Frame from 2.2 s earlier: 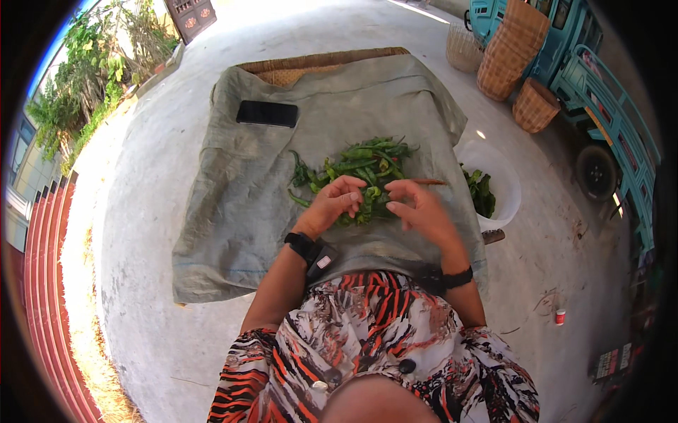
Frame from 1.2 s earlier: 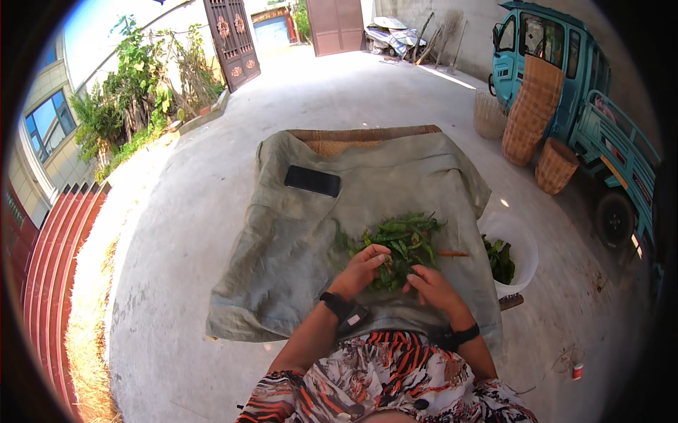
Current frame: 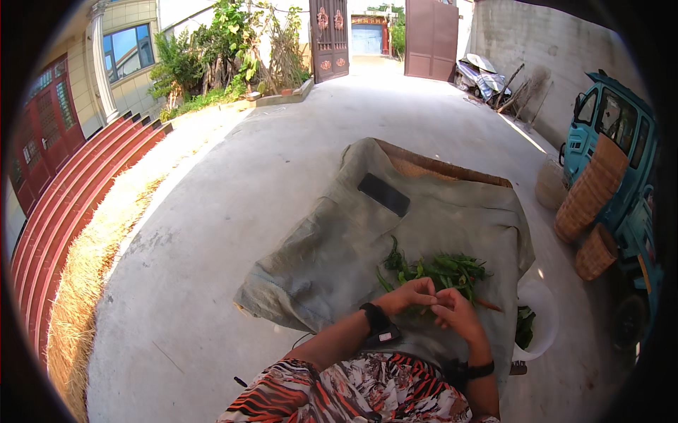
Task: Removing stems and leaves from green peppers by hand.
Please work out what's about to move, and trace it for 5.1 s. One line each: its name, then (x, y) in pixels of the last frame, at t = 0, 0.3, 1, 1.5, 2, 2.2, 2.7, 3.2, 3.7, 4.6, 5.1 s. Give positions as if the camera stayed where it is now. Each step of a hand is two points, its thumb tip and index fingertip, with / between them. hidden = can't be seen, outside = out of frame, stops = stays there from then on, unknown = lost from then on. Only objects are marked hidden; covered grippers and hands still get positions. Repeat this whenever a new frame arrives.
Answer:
small curled green pepper: (432, 302) (441, 292) (476, 290) hidden hidden hidden hidden hidden hidden hidden hidden
slender green pepper: hidden hidden hidden hidden hidden hidden hidden hidden (431, 291) (433, 287) (526, 297)
left hand: (436, 300)/(434, 298) (435, 292)/(436, 290) (424, 278)/(432, 278) (419, 278)/(427, 277) (421, 278)/(429, 278) (423, 275)/(434, 277) (413, 266)/(431, 268) (415, 268)/(430, 269) (428, 295)/(436, 285) (409, 261)/(422, 282) (392, 254)/(393, 254)
right hand: (436, 306)/(437, 298) (442, 296)/(446, 290) (488, 290)/(486, 286) (494, 283)/(485, 284) (487, 284)/(483, 289) (481, 291)/(478, 296) (495, 295)/(489, 297) (458, 289)/(456, 287) (441, 294)/(437, 295) (442, 295)/(445, 285) (510, 291)/(500, 282)

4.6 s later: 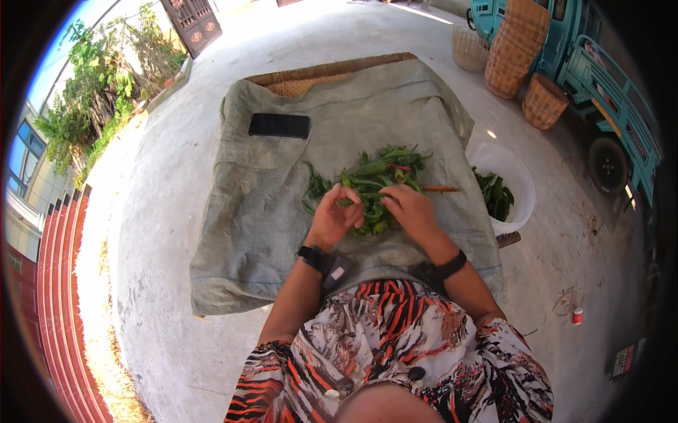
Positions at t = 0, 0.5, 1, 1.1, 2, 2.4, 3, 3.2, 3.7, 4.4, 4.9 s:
slender green pepper: (370, 196) (483, 167) hidden hidden hidden hidden hidden hidden hidden hidden hidden
long pointed green pepper: hidden hidden hidden hidden (367, 182) (363, 182) (419, 144) (496, 160) hidden hidden hidden
left hand: (330, 182)/(354, 197) (310, 182)/(314, 180) (309, 185)/(316, 190) (306, 185)/(314, 188) (334, 178)/(338, 187) (336, 178)/(343, 182) (392, 222)/(392, 205) (398, 231)/(400, 210) (396, 232)/(393, 218) (389, 218)/(390, 210) (354, 188)/(355, 183)
right hand: (385, 199)/(384, 188) (461, 166)/(445, 161) (414, 183)/(407, 182) (402, 192)/(397, 189) (388, 197)/(386, 195) (379, 210)/(377, 212) (418, 177)/(409, 173) (469, 164)/(457, 157) (414, 182)/(408, 189) (411, 186)/(405, 190) (394, 202)/(389, 200)

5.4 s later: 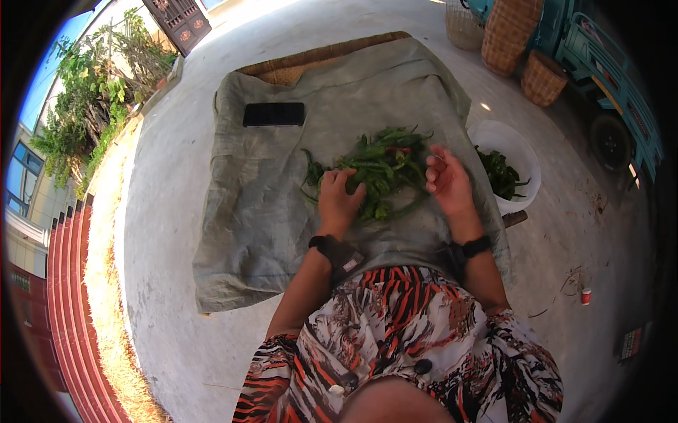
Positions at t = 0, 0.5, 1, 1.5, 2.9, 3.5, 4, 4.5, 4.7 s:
bent plump green pepper: hidden (359, 187) (396, 170) (441, 146) hidden hidden hidden hidden hidden
left hand: (354, 184)/(351, 174) (328, 170)/(336, 168) (365, 176)/(363, 168) (344, 171)/(351, 173) (366, 187)/(365, 176) (361, 171)/(365, 176) (365, 191)/(359, 171) (372, 186)/(368, 169) (383, 184)/(383, 165)
right hand: (450, 152)/(434, 148) (408, 174)/(400, 168) (394, 186)/(390, 170) (433, 159)/(422, 148) (412, 170)/(404, 167) (394, 186)/(386, 185) (440, 155)/(426, 152) (402, 179)/(395, 172) (396, 189)/(388, 176)

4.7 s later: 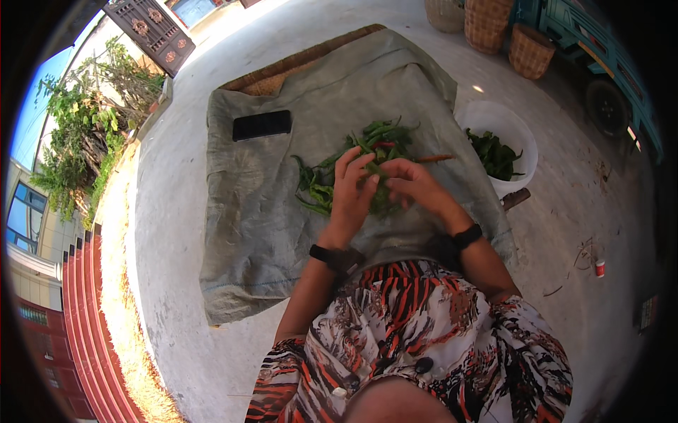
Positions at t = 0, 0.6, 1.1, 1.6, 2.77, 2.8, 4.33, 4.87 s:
wrinkled green pepper: (376, 174) (409, 147) hidden hidden hidden hidden hidden hidden
broad light green pepper: hidden hidden hidden hidden (339, 202) (340, 199) (371, 167) (479, 129)
left hand: (375, 180)/(372, 160) (351, 172)/(353, 163) (369, 185)/(368, 175) (353, 169)/(374, 173) (321, 193)/(328, 184) (323, 192)/(329, 183) (341, 175)/(348, 171) (374, 210)/(372, 189)
right hand: (389, 183)/(381, 171) (422, 150)/(412, 142) (416, 153)/(407, 145) (386, 193)/(378, 171) (413, 154)/(403, 154) (411, 155)/(402, 155) (399, 162)/(390, 164) (459, 135)/(444, 127)

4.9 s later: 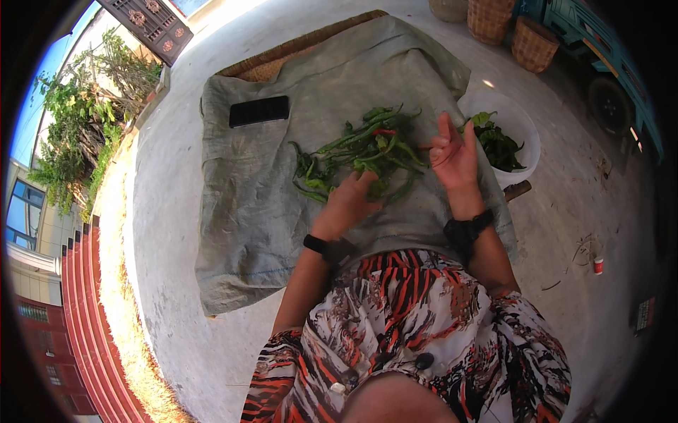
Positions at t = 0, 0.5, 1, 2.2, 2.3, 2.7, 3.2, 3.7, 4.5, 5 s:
small light green pepper: (375, 187) (381, 168) hidden hidden hidden hidden hidden hidden hidden hidden
crumpled green pepper: (368, 166) (368, 166) (369, 167) (444, 107) (471, 109) hidden hidden hidden hidden hidden
thin green pepper: hidden hidden hidden hidden hidden (366, 164) (402, 135) (445, 128) hidden hidden
curled dark green pepper: (302, 162) (302, 162) (302, 162) (302, 162) (302, 162) (302, 162) (302, 162) (303, 157) (344, 160) (371, 169)
left hand: (373, 198)/(372, 176) (377, 175)/(377, 170) (359, 178)/(357, 162) (348, 185)/(344, 175) (347, 187)/(344, 179) (350, 178)/(348, 170) (380, 180)/(375, 154) (331, 169)/(325, 162) (354, 171)/(338, 166) (376, 184)/(366, 172)
right hand: (461, 124)/(446, 115) (390, 167)/(382, 158) (458, 123)/(440, 119) (452, 125)/(436, 120) (453, 125)/(436, 120) (395, 159)/(386, 148) (394, 159)/(385, 154) (428, 133)/(416, 131) (407, 146)/(397, 142) (387, 170)/(381, 161)

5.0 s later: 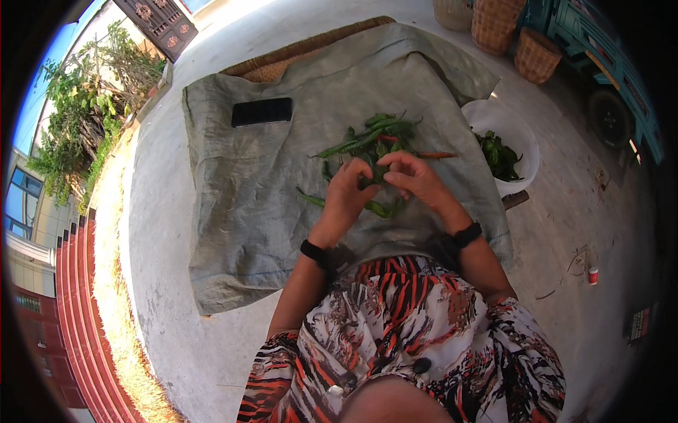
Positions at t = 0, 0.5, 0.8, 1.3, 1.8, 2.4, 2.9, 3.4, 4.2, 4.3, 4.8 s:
curled dark green pepper: (373, 174) (387, 171) (454, 117) hidden hidden hidden hidden hidden hidden hidden hidden
long wavy light green pepper: (375, 207) (375, 207) (375, 207) (375, 207) (379, 200) (390, 186) (366, 175) (393, 134) (419, 127) (457, 112) hidden
thin dark green pepper: hidden hidden hidden hidden hidden hidden hidden hidden (373, 184) (377, 190) (377, 169)
left hand: (377, 190)/(367, 177) (377, 185)/(371, 175) (371, 184)/(363, 179) (368, 185)/(366, 181) (387, 206)/(387, 191) (375, 193)/(376, 180) (374, 174)/(368, 160) (390, 180)/(390, 170) (362, 178)/(360, 173) (370, 183)/(370, 172) (374, 185)/(373, 172)
right hand: (388, 176)/(382, 167) (402, 157)/(397, 160) (458, 136)/(445, 129) (400, 158)/(392, 156) (401, 159)/(391, 166) (421, 151)/(412, 139) (384, 183)/(378, 178) (410, 158)/(395, 156) (429, 135)/(421, 141) (458, 121)/(446, 124) (386, 162)/(380, 166)

